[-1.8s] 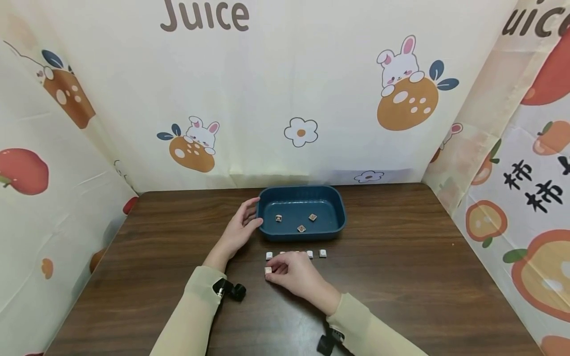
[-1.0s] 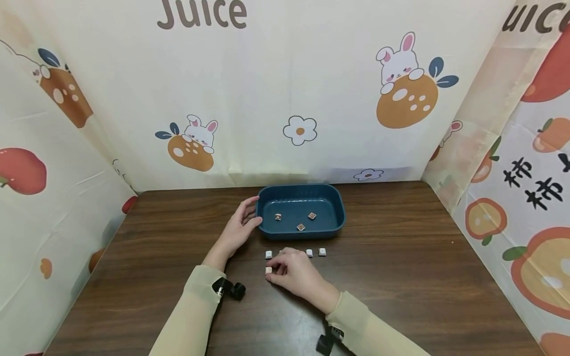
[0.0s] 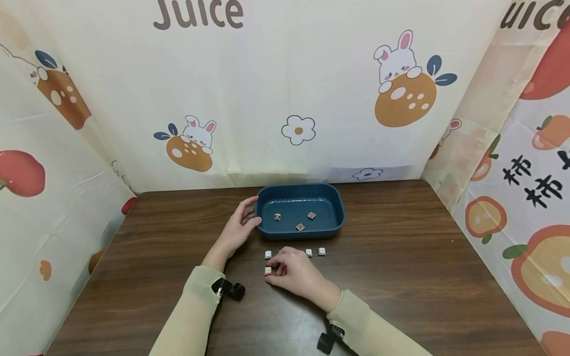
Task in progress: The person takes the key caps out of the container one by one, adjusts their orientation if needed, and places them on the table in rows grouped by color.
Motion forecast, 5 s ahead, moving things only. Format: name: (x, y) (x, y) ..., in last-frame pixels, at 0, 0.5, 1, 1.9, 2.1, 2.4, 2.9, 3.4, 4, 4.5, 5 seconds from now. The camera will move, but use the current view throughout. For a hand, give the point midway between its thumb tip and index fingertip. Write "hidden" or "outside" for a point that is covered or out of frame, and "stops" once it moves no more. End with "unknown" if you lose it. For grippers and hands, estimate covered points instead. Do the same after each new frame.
right hand: (266, 276) (265, 275) (269, 268) (281, 214) (281, 203) (277, 194) (277, 207) (276, 215) stops

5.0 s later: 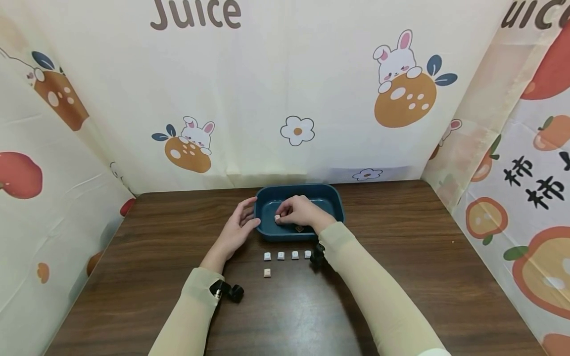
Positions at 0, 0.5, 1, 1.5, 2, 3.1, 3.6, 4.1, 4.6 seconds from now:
peach key cap: (278, 218) (277, 217) (278, 217) (277, 215) (274, 212) (281, 236) (281, 254) (280, 265) (278, 271)
right hand: (276, 220) (276, 220) (276, 220) (276, 218) (272, 214) (279, 240) (279, 259) (278, 270) (276, 275)

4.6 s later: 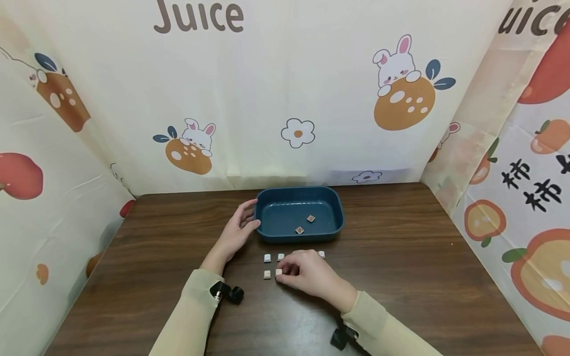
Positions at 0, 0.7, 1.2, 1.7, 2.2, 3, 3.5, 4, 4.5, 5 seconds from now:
right hand: (277, 277) (278, 278) (278, 278) (278, 277) (278, 278) (287, 265) (300, 242) (306, 210) (303, 210) (304, 217)

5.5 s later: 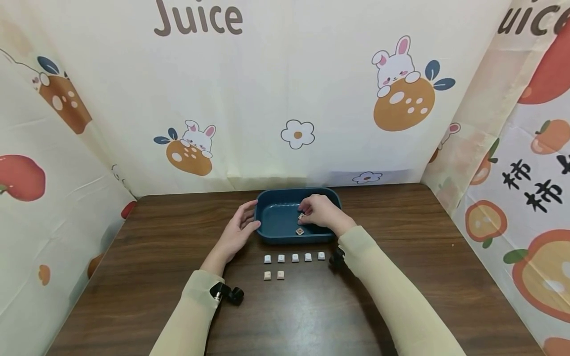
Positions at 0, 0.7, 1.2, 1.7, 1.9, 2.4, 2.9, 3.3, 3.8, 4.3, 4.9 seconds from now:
right hand: (298, 218) (296, 220) (295, 218) (296, 216) (297, 212) (297, 215) (297, 214) (297, 214) (303, 211) (306, 217) (306, 230)

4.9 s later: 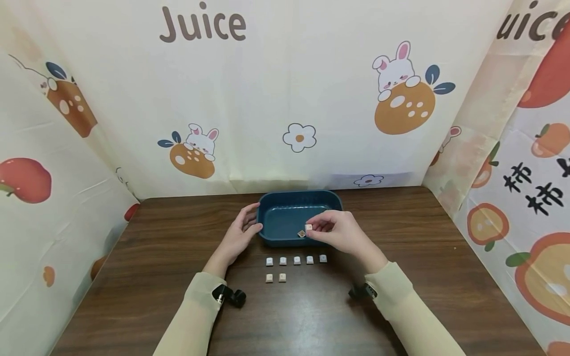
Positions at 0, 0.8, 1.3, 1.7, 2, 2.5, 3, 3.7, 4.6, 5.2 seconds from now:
peach key cap: (308, 227) (308, 244) (302, 256) (301, 267) (298, 273) stops
right hand: (308, 232) (306, 250) (300, 262) (299, 273) (297, 279) (297, 280) (296, 281) (296, 281) (299, 272) (304, 226)

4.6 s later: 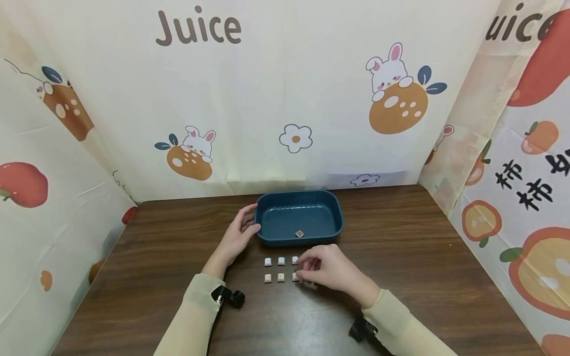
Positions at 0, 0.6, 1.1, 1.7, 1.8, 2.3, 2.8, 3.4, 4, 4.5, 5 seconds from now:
peach key cap: (299, 234) (299, 234) (299, 234) (299, 233) (299, 231) (297, 228) (296, 227) (296, 226) (294, 224) (296, 220) (296, 216)
right hand: (297, 272) (302, 225) (293, 227) (294, 231) (293, 230) (293, 229) (293, 229) (294, 228) (292, 226) (295, 223) (295, 219)

